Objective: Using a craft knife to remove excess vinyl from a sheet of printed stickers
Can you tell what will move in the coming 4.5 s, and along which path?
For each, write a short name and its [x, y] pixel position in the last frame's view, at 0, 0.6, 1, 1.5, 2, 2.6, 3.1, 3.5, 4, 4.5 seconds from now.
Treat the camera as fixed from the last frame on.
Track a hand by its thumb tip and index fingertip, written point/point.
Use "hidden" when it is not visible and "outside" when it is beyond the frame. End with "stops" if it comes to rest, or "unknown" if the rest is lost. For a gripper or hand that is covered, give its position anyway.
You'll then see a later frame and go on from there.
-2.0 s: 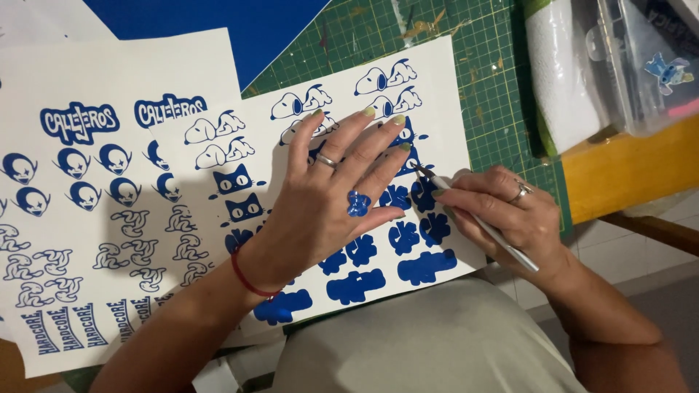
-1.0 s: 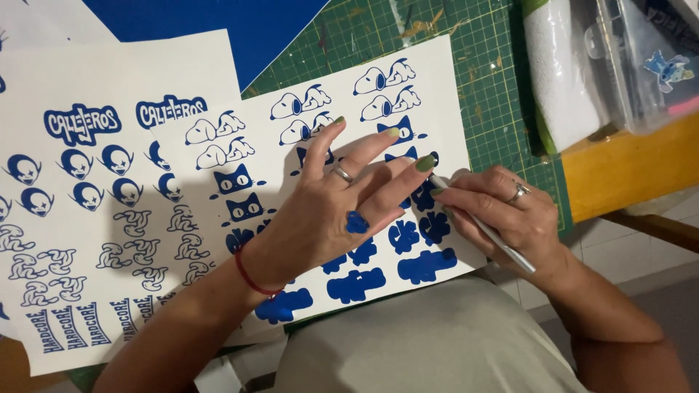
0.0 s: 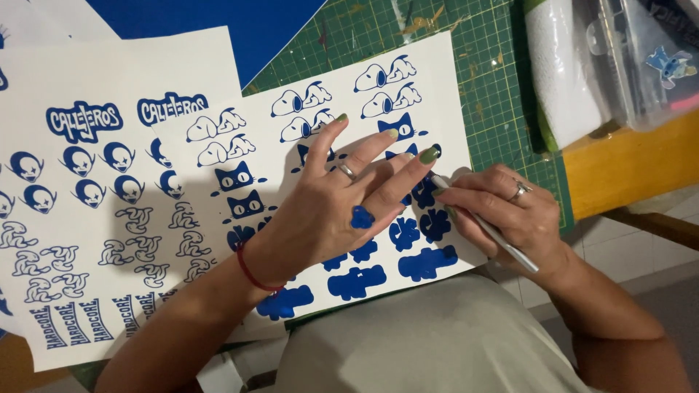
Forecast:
silver craft knife: [482, 222] [503, 221] [483, 216] [483, 240] [475, 330] [494, 229] [508, 234] [510, 229] [515, 218] [522, 219]
wad of blue vinyl scraps: [362, 217] [243, 226] [270, 277] [299, 331] [322, 376] [217, 363] [205, 362] [178, 309] [163, 278] [174, 266]
left hand: [403, 197]/[423, 160] [371, 197]/[364, 134] [245, 212]/[209, 199] [200, 277]/[169, 244] [365, 311]/[357, 303] [293, 304]/[266, 327] [281, 299]/[260, 316] [257, 250]/[241, 242] [224, 223]/[234, 216] [247, 214]/[230, 213]
right hand: [452, 208]/[444, 195] [483, 208]/[476, 201] [468, 220]/[461, 198] [468, 252]/[455, 221] [467, 349]/[430, 324] [500, 238]/[473, 214] [520, 242]/[488, 214] [522, 232]/[490, 211] [524, 221]/[495, 201] [500, 195]/[508, 189]

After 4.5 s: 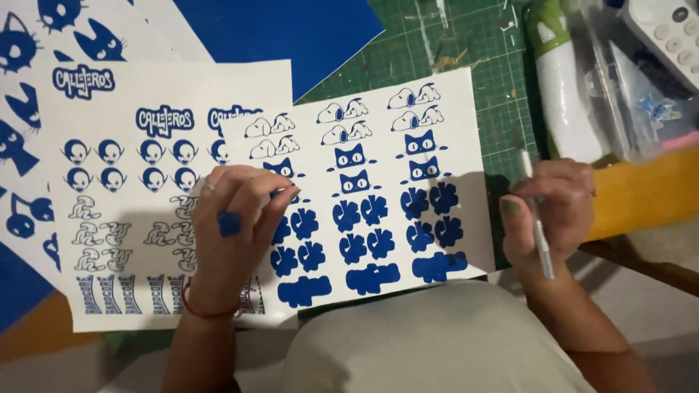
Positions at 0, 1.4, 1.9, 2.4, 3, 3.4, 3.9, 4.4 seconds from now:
silver craft knife: [535, 213] [532, 208] [527, 226] [456, 194] [473, 201] [472, 200] [543, 194] [453, 237]
wad of blue vinyl scraps: [228, 223] hidden hidden hidden hidden hidden [393, 221] hidden
left hand: [294, 189]/[281, 185] [277, 182]/[283, 180] [263, 191]/[290, 162] [382, 232]/[406, 166] [398, 234]/[425, 143] [417, 246]/[433, 131] [418, 239]/[455, 169] [415, 209]/[459, 165]
right hand: [515, 191]/[522, 187] [516, 195]/[521, 192] [517, 242]/[487, 200] [412, 183]/[422, 170] [438, 188]/[446, 185] [442, 192]/[443, 184] [506, 176]/[508, 179] [428, 230]/[419, 215]

